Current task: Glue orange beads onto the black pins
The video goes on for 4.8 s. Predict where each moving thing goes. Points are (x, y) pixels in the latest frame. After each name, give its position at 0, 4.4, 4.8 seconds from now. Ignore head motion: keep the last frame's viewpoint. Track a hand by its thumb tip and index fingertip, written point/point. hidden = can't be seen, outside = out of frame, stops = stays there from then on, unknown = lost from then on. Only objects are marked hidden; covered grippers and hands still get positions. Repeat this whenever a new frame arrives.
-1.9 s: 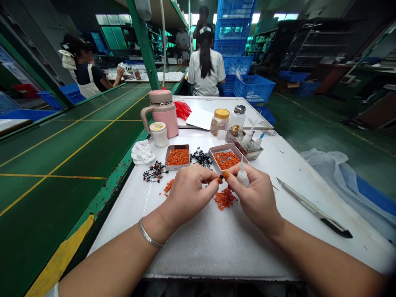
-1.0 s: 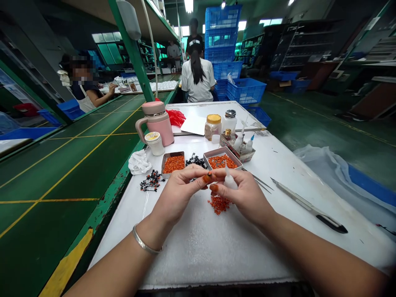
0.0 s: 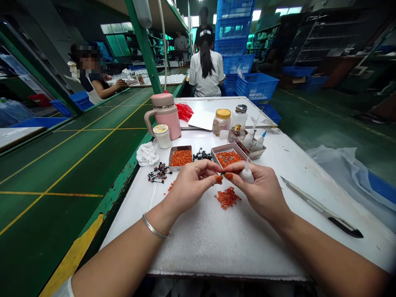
small white glue bottle: (247, 173) hidden (258, 139)
small black pin: (222, 174) (203, 158) (200, 157)
left hand: (226, 176)/(222, 171) (205, 158)/(204, 164) (200, 155)/(201, 160)

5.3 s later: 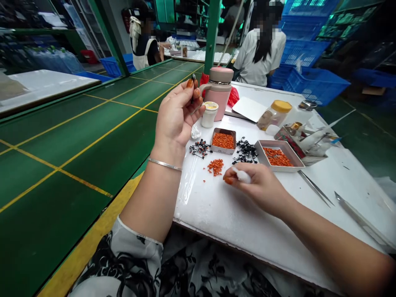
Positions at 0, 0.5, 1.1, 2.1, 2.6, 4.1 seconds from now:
small white glue bottle: (243, 176) (210, 179) (310, 156) (314, 161) stops
small black pin: (194, 78) (176, 74) (265, 140) (280, 161) (276, 163) (275, 161)
left hand: (191, 83)/(196, 83) (174, 80)/(180, 78) (270, 139)/(263, 144) (284, 159)/(276, 167) (275, 162)/(272, 168) (272, 161)/(269, 165)
right hand: (227, 177)/(227, 180) (213, 180)/(202, 181) (279, 160)/(277, 160) (287, 164)/(285, 167) (286, 163)/(283, 168) (283, 160)/(279, 167)

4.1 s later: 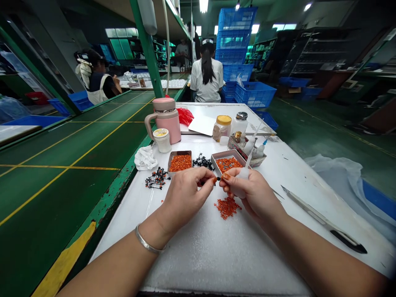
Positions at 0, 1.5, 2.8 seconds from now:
small white glue bottle: (244, 173) (251, 187) (250, 188)
left hand: (215, 179)/(216, 182) (223, 180)/(221, 183) (221, 178)/(220, 180)

